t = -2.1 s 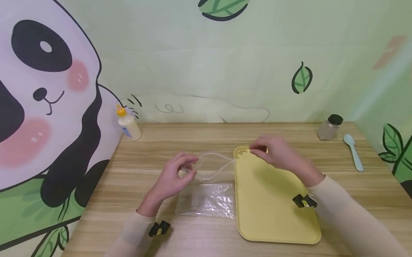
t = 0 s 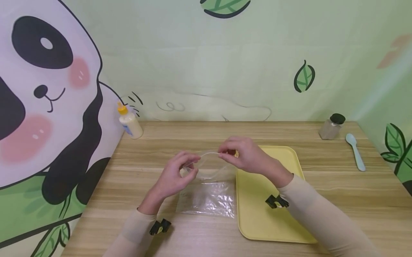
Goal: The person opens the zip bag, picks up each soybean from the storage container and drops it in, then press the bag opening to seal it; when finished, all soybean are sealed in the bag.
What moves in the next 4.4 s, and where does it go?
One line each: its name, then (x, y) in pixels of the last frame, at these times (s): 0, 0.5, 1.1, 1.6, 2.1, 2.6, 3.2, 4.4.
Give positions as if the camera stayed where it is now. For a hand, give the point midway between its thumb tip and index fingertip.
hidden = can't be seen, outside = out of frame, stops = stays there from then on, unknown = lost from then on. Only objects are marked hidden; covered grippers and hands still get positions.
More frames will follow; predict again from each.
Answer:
right hand: (216, 154) (224, 151) (236, 148) (246, 147) (254, 149) (262, 152) (267, 158) (270, 162)

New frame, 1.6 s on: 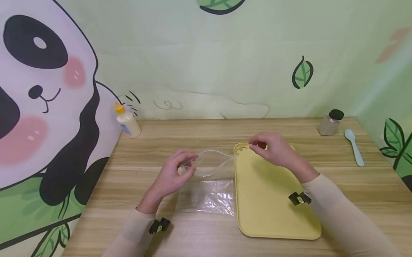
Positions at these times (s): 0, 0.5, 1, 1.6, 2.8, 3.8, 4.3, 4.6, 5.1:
soybean: hidden hidden hidden (274, 163) (275, 162) (275, 159) (269, 148) (264, 145) (250, 142)
right hand: (244, 145) (252, 147) (260, 150) (265, 155) (269, 160) (267, 156) (262, 149) (258, 146) (246, 143)

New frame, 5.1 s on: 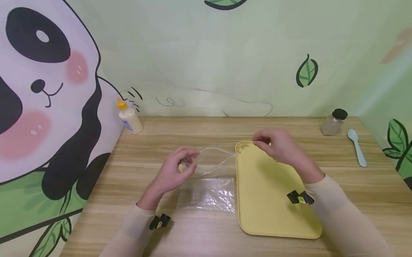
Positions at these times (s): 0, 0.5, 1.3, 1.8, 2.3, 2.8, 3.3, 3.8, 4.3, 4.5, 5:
soybean: (252, 141) (239, 141) (217, 145) hidden hidden hidden hidden hidden hidden hidden hidden
right hand: (248, 142) (236, 142) (215, 146) (213, 147) (216, 146) (229, 143) (242, 142) (251, 142) (259, 145) (262, 147) (265, 152)

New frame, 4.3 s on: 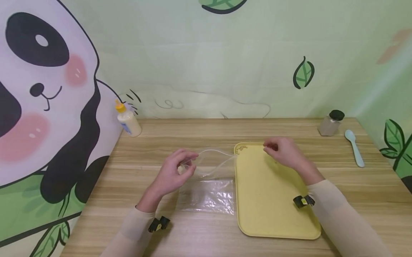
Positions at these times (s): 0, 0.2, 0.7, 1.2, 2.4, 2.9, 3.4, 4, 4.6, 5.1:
soybean: (276, 163) (276, 163) (276, 163) (275, 163) (274, 161) (272, 153) (266, 146) (253, 141) (240, 141) (230, 146)
right hand: (257, 146) (260, 149) (264, 153) (267, 158) (266, 157) (265, 151) (259, 146) (248, 142) (236, 143) (227, 147)

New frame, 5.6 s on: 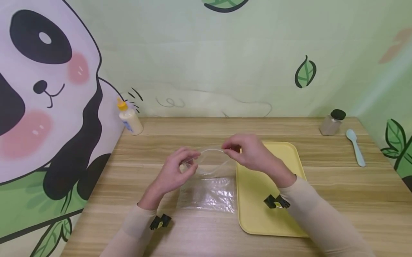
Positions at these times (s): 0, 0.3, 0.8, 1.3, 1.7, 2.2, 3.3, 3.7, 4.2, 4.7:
right hand: (220, 149) (216, 151) (216, 151) (223, 145) (230, 141) (234, 141) (241, 143) stops

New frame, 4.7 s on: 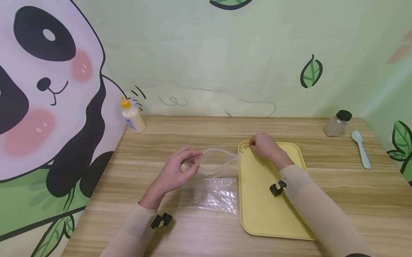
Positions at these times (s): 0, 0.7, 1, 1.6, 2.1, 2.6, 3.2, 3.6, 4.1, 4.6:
soybean: (250, 146) (251, 145) (251, 143) (249, 137) (242, 136) (229, 142) (221, 151) hidden hidden hidden
right hand: (245, 145) (245, 144) (246, 141) (244, 138) (237, 137) (226, 143) (219, 151) (218, 152) (220, 149) (225, 143)

